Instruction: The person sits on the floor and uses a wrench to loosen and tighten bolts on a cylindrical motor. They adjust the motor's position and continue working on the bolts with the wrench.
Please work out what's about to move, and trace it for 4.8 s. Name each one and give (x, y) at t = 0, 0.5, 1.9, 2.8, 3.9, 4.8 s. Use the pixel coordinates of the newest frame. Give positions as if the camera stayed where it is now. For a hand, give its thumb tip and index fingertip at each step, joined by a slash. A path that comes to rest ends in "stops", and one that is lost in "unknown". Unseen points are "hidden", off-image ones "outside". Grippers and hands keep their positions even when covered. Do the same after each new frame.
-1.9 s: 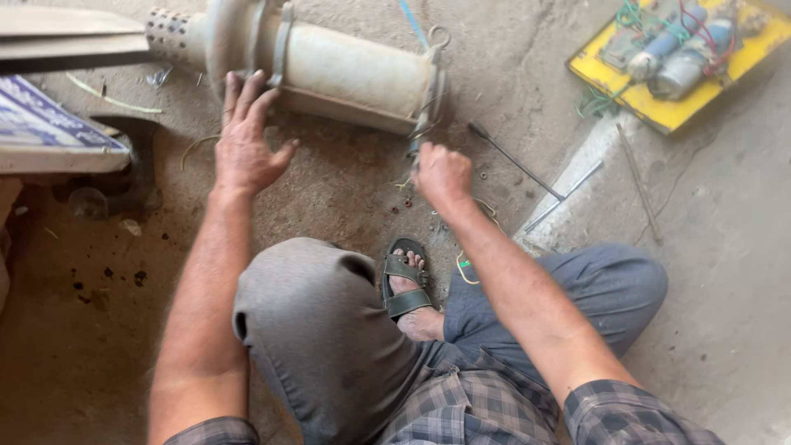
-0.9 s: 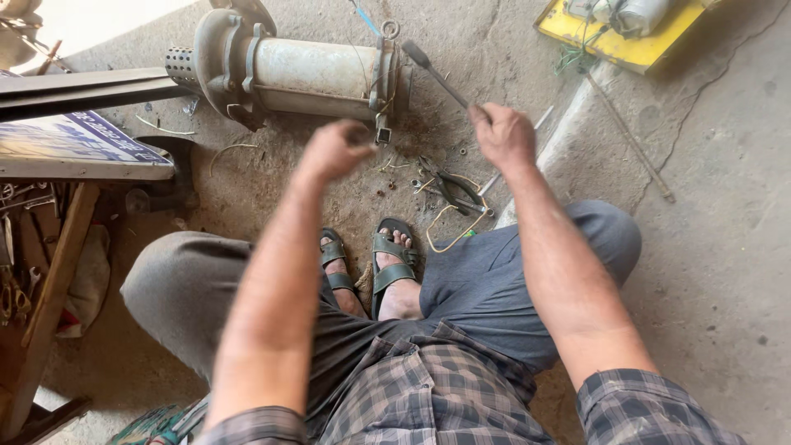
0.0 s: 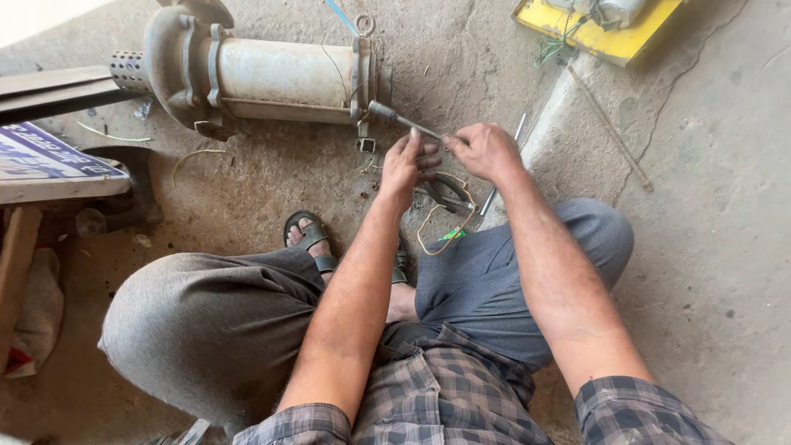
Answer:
T-handle socket wrench: (442, 137) (432, 140) (431, 133) (429, 142) (429, 128) (424, 130)
left hand: (415, 134)/(425, 142) (414, 127)/(425, 137) (411, 127)/(421, 137) (415, 152)/(402, 161) (528, 61)/(526, 88) (549, 121)/(527, 149)
right hand: (443, 139)/(457, 150) (455, 133)/(474, 126) (505, 88)/(502, 117) (491, 91)/(486, 118) (477, 129)/(509, 120) (482, 127)/(491, 125)

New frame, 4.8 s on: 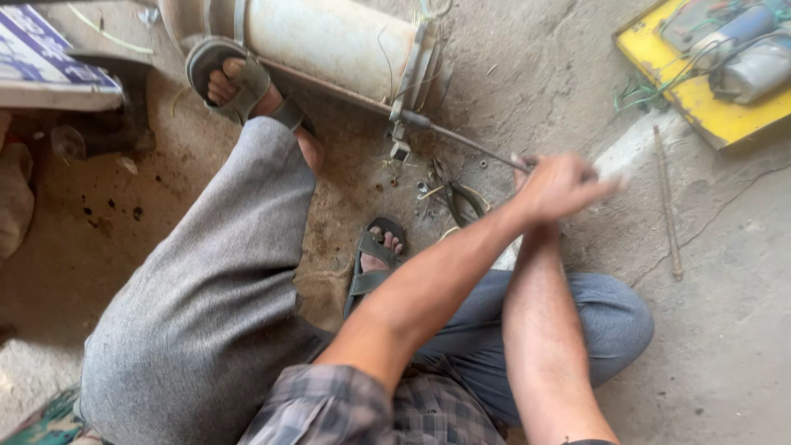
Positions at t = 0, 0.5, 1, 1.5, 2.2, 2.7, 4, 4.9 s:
T-handle socket wrench: (477, 148) (468, 185) (463, 182) (471, 183) (475, 176) (473, 167) (465, 153) (466, 149)
left hand: (619, 189)/(578, 204) (540, 277)/(509, 269) (450, 159)/(455, 168) (450, 154)/(468, 169) (454, 152)/(471, 166) (450, 144)/(472, 157) (465, 149)/(468, 134) (467, 144)/(468, 141)
right hand: (534, 159)/(543, 157) (554, 189)/(548, 179) (513, 176)/(535, 172) (520, 225)/(514, 203) (532, 219)/(529, 207) (561, 182)/(563, 156) (487, 177)/(496, 170) (488, 165)/(489, 160)

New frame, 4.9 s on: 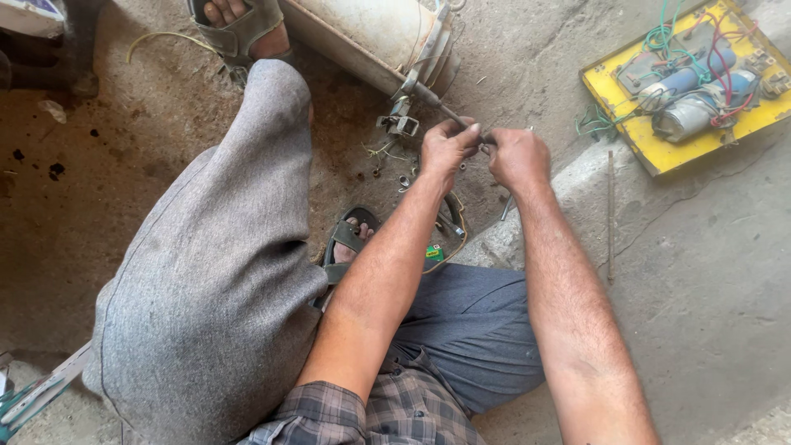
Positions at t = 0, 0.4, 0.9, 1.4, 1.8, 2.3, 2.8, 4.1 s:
T-handle socket wrench: (472, 129) (479, 128) (484, 146) (472, 144) (477, 135) (476, 142) (475, 140) (477, 160)
left hand: (477, 123)/(473, 123) (474, 118)/(470, 121) (472, 126)/(475, 118) (462, 109)/(465, 121) (456, 106)/(470, 114) (455, 107)/(469, 117) (454, 104)/(466, 116) (478, 141)/(486, 152)
right hand: (491, 146)/(490, 143) (497, 128)/(522, 115) (569, 155)/(541, 177) (532, 173)/(530, 155) (514, 177)/(516, 167) (543, 161)/(525, 173) (538, 179)/(539, 171) (507, 204)/(512, 187)

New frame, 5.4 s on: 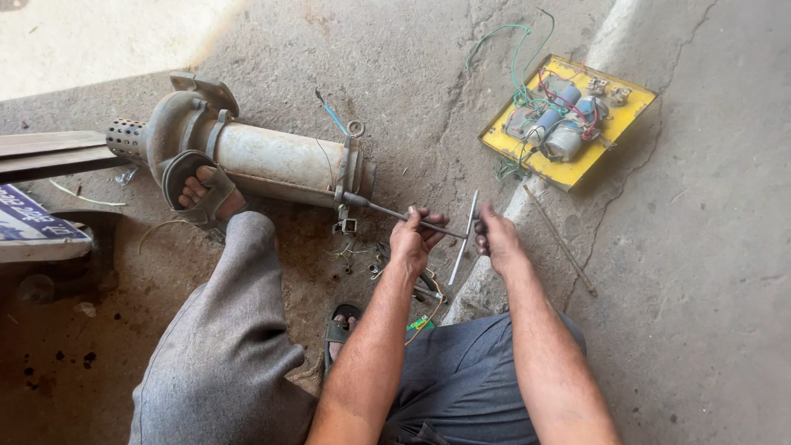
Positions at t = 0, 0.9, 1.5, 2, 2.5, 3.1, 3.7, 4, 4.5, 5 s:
T-handle socket wrench: (420, 222) (417, 213) (416, 214) (418, 206) (416, 212) (416, 215) (408, 217) (408, 214) (415, 202) (409, 207)
left hand: (411, 210)/(425, 215) (406, 201)/(422, 203) (408, 202)/(425, 203) (403, 196)/(419, 196) (404, 199)/(418, 198) (398, 202)/(413, 202) (391, 203)/(407, 202) (390, 201)/(406, 201) (397, 196)/(411, 196) (397, 197)/(406, 194)
right hand: (489, 204)/(471, 225) (477, 219)/(455, 239) (495, 220)/(465, 240) (482, 216)/(463, 219) (518, 199)/(474, 217) (465, 207)/(467, 208) (497, 195)/(479, 214) (493, 195)/(461, 213) (538, 186)/(493, 179) (496, 196)/(470, 218)

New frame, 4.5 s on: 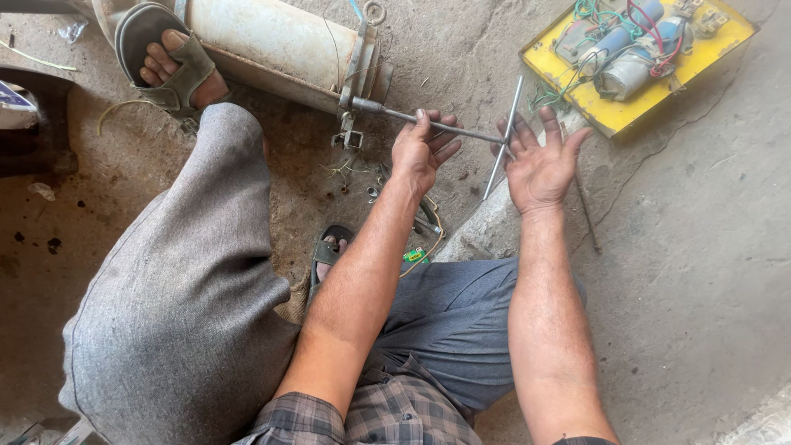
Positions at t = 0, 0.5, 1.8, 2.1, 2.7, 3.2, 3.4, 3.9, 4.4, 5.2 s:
T-handle socket wrench: (440, 126) (429, 130) (462, 152) (469, 141) (463, 147) stops
left hand: (419, 115)/(435, 118) (418, 116)/(428, 114) (379, 112)/(384, 97) (358, 88)/(368, 86) (356, 81)/(362, 75) (347, 78)/(355, 70) (348, 81)/(356, 76) (353, 76)/(356, 77) (357, 79)/(358, 74) (382, 112)/(397, 98)
right hand: (595, 132)/(540, 114) (535, 135)/(493, 156) (456, 155)/(464, 155) (461, 145)/(470, 144) (451, 148)/(465, 143) stops

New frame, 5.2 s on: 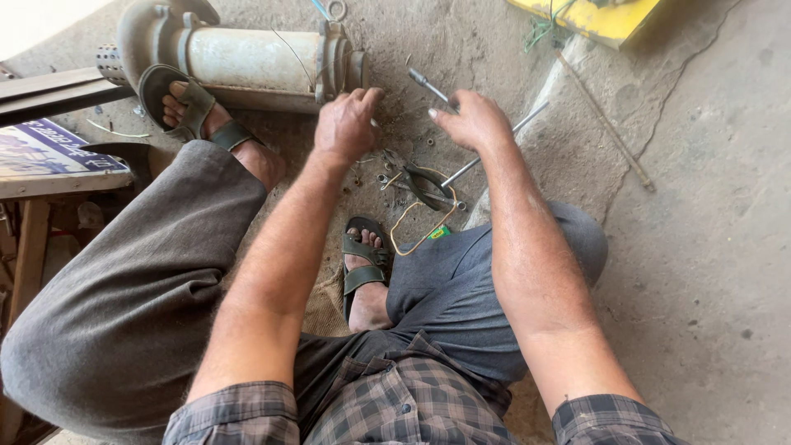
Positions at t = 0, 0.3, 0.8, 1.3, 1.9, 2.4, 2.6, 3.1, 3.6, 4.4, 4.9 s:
cylindrical metal pump motor: (232, 64) (232, 64) (232, 64) (262, 91) (273, 82) (270, 78) (269, 77) (284, 156) (268, 163) (257, 150) (244, 153)
T-handle socket wrench: (457, 111) (460, 122) (450, 123) (364, 98) stops
left hand: (366, 112)/(373, 94) (292, 86)/(273, 83) (102, 118)/(94, 151) (179, 143)/(219, 144) (185, 122)/(224, 124) (178, 128)/(217, 119) (189, 117)/(219, 123) (204, 210)/(239, 206) (169, 174)/(194, 204) (159, 134)/(178, 170) (157, 135)/(172, 176)
right hand: (432, 115)/(455, 105) (444, 116)/(465, 114) (445, 132)/(464, 118) (363, 158)/(384, 135) (333, 140)/(355, 143) (344, 128)/(360, 133) (341, 126)/(358, 135) (358, 185)/(381, 184) (343, 208)/(356, 218) (363, 123)/(335, 120) (357, 120)/(361, 121)

